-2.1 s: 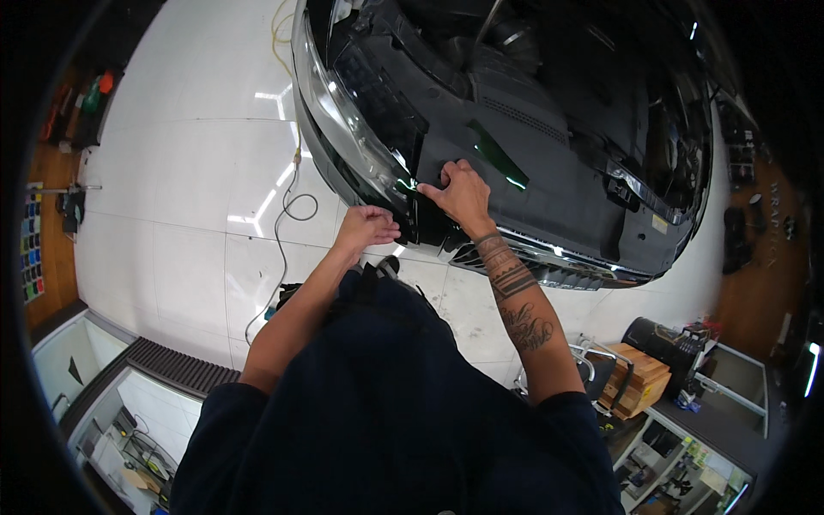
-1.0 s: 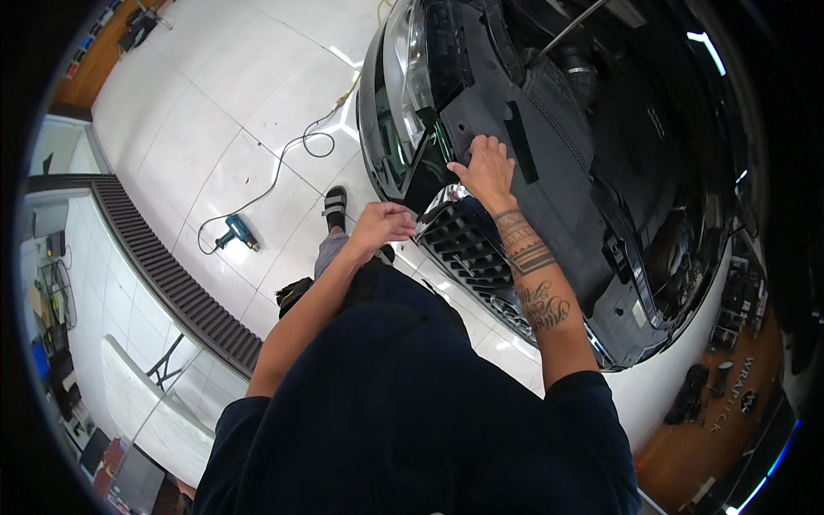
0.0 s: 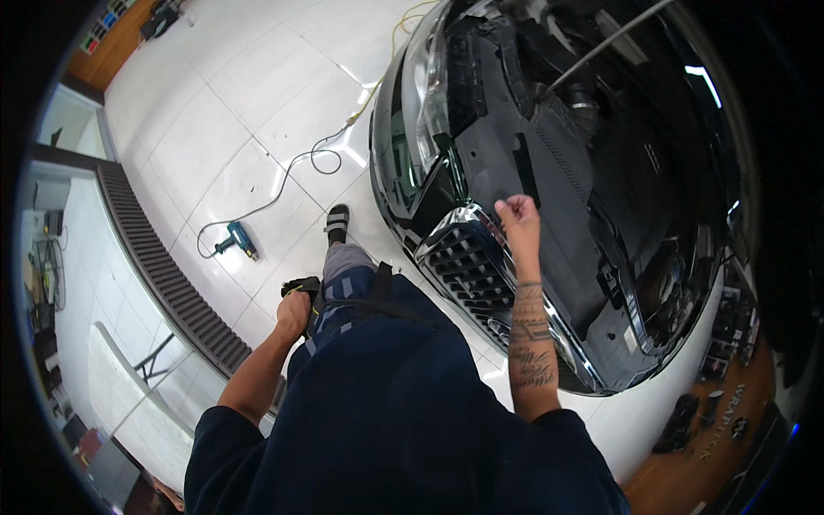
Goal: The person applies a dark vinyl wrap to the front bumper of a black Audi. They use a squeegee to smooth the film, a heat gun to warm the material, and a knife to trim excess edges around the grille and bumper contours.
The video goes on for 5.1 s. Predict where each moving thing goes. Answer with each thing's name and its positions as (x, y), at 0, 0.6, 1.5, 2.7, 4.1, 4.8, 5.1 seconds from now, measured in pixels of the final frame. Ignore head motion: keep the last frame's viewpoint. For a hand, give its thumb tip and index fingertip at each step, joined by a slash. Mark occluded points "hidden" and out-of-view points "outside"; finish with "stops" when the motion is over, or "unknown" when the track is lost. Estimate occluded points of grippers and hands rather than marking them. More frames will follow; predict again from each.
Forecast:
red squeegee: hidden (395, 263) (466, 168) (456, 171) (483, 167) (505, 172) (464, 167)
left hand: (304, 301)/(302, 306) (376, 255)/(365, 248) (444, 163)/(440, 164) (443, 166)/(440, 168) (448, 159)/(442, 160) (451, 166)/(441, 165) (444, 158)/(441, 164)
right hand: (495, 204)/(505, 203) (384, 268)/(386, 253) (463, 172)/(472, 171) (456, 181)/(464, 183) (478, 176)/(484, 158) (495, 178)/(505, 164) (463, 173)/(470, 168)

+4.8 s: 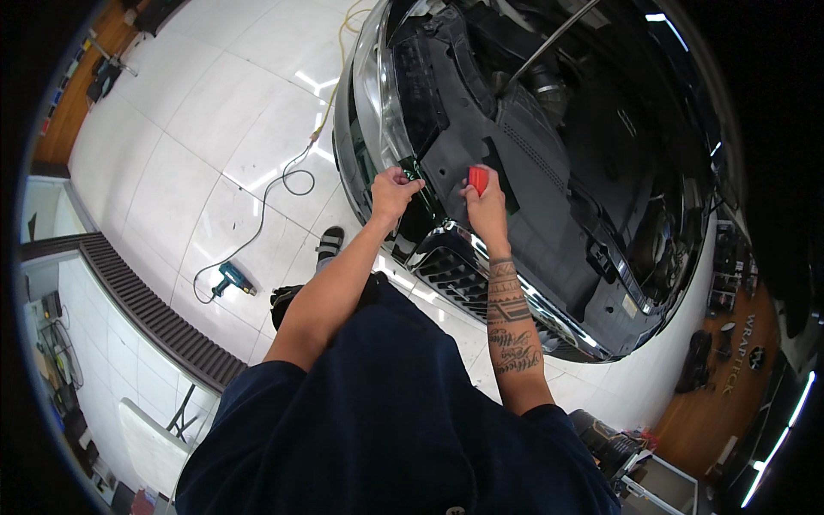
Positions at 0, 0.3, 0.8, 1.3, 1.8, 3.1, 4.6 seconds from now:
red squeegee: (478, 179) (434, 183) (430, 181) (424, 181) (472, 243) (435, 188) hidden
left hand: (422, 181)/(412, 182) (413, 175)/(411, 182) (411, 178)/(411, 185) (408, 178)/(410, 183) (404, 202)/(406, 205) (427, 189)/(436, 182) (425, 206)/(428, 206)
right hand: (468, 187)/(476, 169) (434, 190)/(441, 182) (430, 186)/(438, 181) (424, 191)/(432, 182) (472, 234)/(476, 227) (424, 228)/(424, 224) (415, 261)/(409, 252)

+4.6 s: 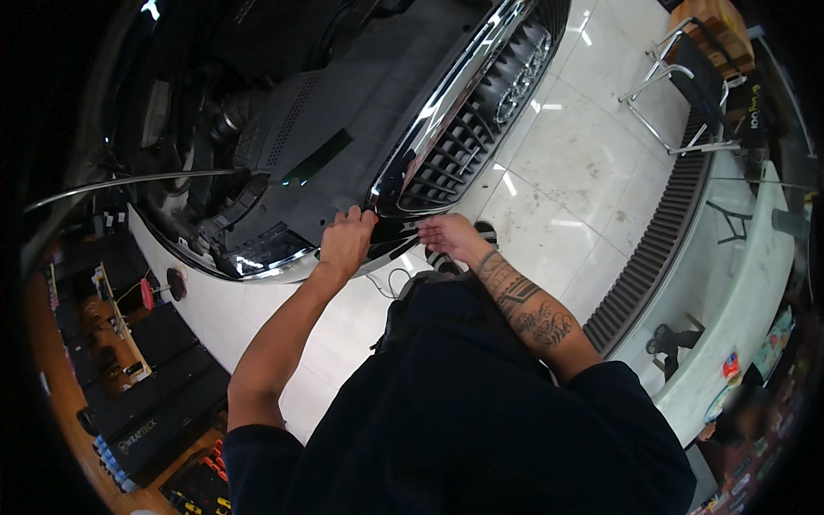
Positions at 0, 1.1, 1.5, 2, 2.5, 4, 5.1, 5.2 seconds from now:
red squeegee: hidden hidden (339, 293) (338, 308) (377, 221) hidden hidden hidden
left hand: (362, 228)/(361, 224) (332, 278)/(346, 248) (338, 307)/(338, 271) (336, 264)/(361, 246) (338, 265)/(341, 261) (340, 339)/(358, 351) (345, 256)/(340, 252) (344, 254)/(339, 251)
right hand: (427, 219)/(419, 226) (410, 243)/(399, 221) (386, 237)/(385, 204) (354, 275)/(371, 245) (388, 235)/(381, 221) (357, 288)/(353, 277) (432, 226)/(415, 216) (436, 224)/(419, 216)

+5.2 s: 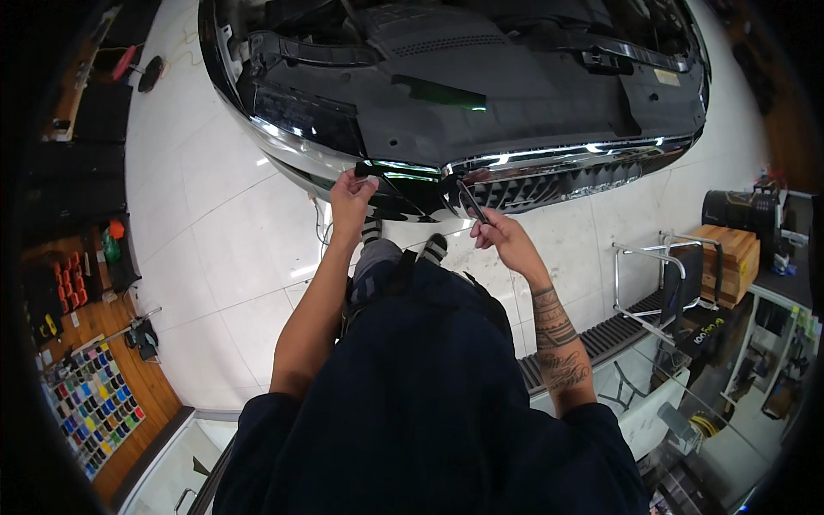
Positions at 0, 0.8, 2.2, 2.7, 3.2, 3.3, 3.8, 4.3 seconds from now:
slim metal utility knife: (472, 205) hidden (526, 232) (633, 303) (672, 285) (680, 284) (709, 233) (703, 229)
left hand: (374, 179)/(368, 171) (366, 164)/(369, 162) (295, 175)/(303, 181) (584, 190)/(574, 198) (676, 154)/(679, 130) (677, 151)/(680, 127) (678, 133)/(684, 112) (685, 127)/(686, 118)
right hand: (481, 226)/(470, 207) (417, 189)/(410, 186) (525, 245)/(520, 238) (631, 301)/(624, 305) (672, 286)/(668, 290) (680, 284)/(676, 288) (710, 235)/(708, 239) (705, 233)/(703, 238)

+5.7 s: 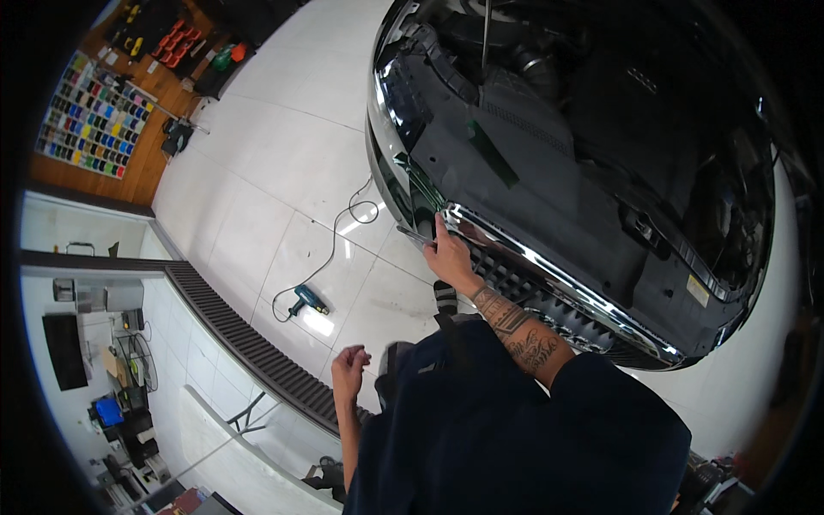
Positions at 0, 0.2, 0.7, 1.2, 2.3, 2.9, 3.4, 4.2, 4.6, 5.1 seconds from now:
slim metal utility knife: (415, 236) (419, 221) (396, 178) (398, 124) (439, 336) (401, 393) (404, 342) (392, 254) (411, 211) (424, 191)
left hand: (361, 351)/(363, 348) (357, 274)/(360, 272) (389, 188)/(393, 194) (389, 136)/(406, 136) (419, 332)/(417, 327) (390, 382)/(387, 377) (402, 337)/(408, 333) (395, 217)/(405, 201) (416, 166)/(410, 176) (416, 168)/(415, 174)
right hand: (427, 247)/(441, 213) (425, 230)/(436, 205) (388, 202)/(391, 200) (373, 219)/(384, 216) (478, 354)/(474, 336) (464, 407)/(457, 393) (405, 381)/(412, 364) (377, 271)/(382, 258) (401, 224)/(399, 222) (416, 207)/(420, 208)

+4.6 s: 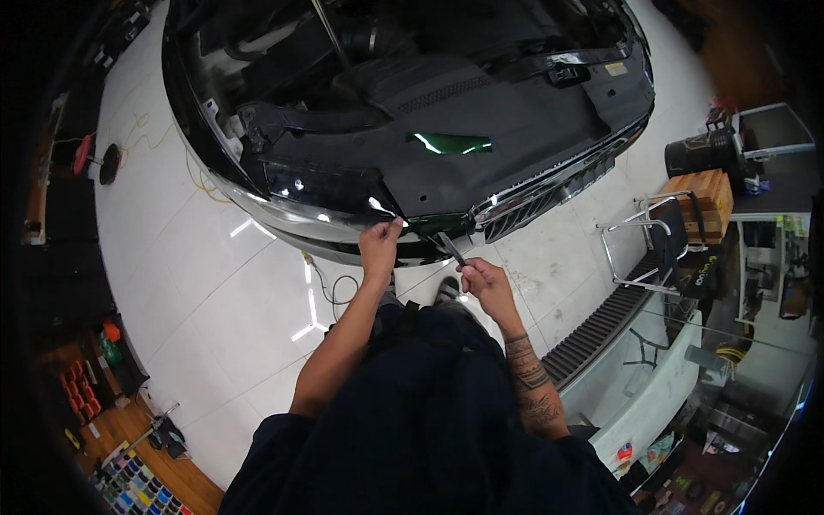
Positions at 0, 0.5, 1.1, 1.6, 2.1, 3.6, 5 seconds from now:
slim metal utility knife: (453, 252) (436, 229) (426, 238) (423, 242) stops
left hand: (400, 220)/(401, 232) (400, 221)/(402, 226) (394, 223)/(395, 225) (394, 225)/(392, 227) (394, 226)/(393, 228) (392, 227)/(390, 228) (389, 235)/(389, 230)
right hand: (463, 268)/(456, 269) (450, 245)/(450, 242) (441, 254)/(444, 247) (436, 256)/(439, 251) stops

